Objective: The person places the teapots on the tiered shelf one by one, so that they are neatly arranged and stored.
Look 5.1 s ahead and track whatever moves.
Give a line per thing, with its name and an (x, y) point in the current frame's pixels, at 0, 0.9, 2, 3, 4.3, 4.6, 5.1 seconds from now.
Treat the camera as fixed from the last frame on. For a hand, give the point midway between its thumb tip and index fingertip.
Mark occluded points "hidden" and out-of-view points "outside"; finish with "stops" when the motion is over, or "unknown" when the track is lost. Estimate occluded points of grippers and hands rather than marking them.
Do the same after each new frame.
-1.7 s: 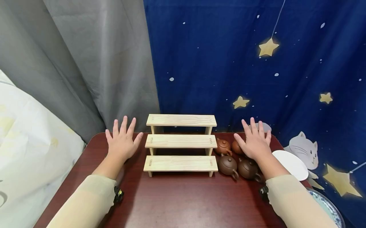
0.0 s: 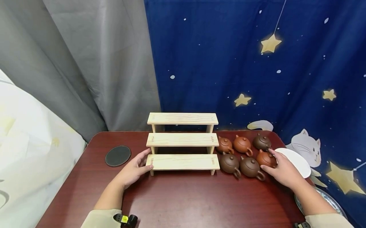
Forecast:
red clay teapot: (266, 160) (270, 154) (193, 119) (174, 113) stops
right hand: (262, 158) (265, 154) (187, 118) (173, 110) (240, 149) (243, 155) (242, 165)

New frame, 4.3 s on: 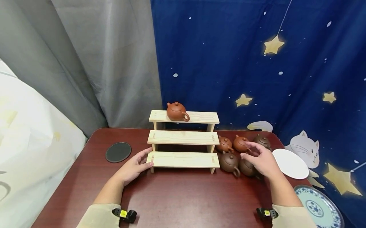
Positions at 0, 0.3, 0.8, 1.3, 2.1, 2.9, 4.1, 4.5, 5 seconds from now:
dark brown clay teapot: (247, 168) (247, 168) (249, 165) (252, 160) (220, 125) (201, 111) stops
right hand: (241, 148) (243, 154) (242, 164) (245, 158) (214, 125) (194, 110) (218, 127) (224, 143) (226, 152)

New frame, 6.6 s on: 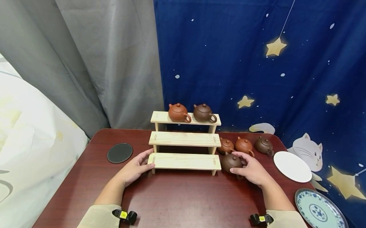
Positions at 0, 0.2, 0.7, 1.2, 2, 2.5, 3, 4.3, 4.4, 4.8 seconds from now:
dark brown clay teapot: (232, 163) (232, 161) (210, 160) (187, 145) (175, 134) stops
right hand: (228, 162) (228, 160) (207, 158) (183, 142) (171, 132) (184, 135) (219, 138) (262, 138) (262, 139) (260, 143)

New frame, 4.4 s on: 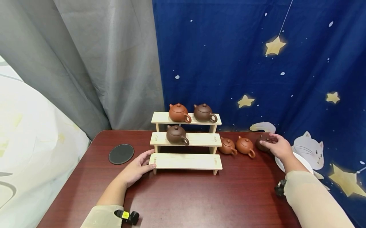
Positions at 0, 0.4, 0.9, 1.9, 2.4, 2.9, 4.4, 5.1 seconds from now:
dark brown clay teapot: (264, 144) (264, 142) (266, 138) (220, 135) (206, 135) (203, 135) stops
right hand: (262, 138) (261, 142) (262, 136) (215, 134) (201, 133) (198, 132) (244, 139) (241, 143)

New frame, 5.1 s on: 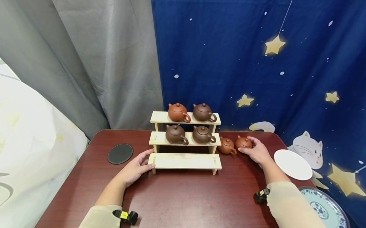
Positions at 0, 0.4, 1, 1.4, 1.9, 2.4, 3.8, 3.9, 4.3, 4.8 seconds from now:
red clay teapot: (243, 145) (243, 145) (244, 148) (231, 157) (202, 163) (178, 162) (173, 158) stops
right hand: (240, 143) (241, 143) (241, 145) (227, 156) (198, 162) (174, 160) (195, 157) (200, 156) (220, 152) (230, 144)

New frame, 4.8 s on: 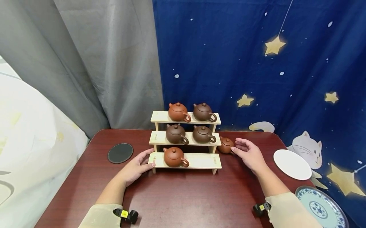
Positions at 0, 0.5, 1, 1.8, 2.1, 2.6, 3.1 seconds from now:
red clay teapot: (226, 146) (226, 145) (226, 144) (233, 148) (233, 151) (222, 158) (207, 158)
right hand: (230, 144) (225, 143) (221, 143) (229, 146) (230, 150) (218, 158) (203, 157)

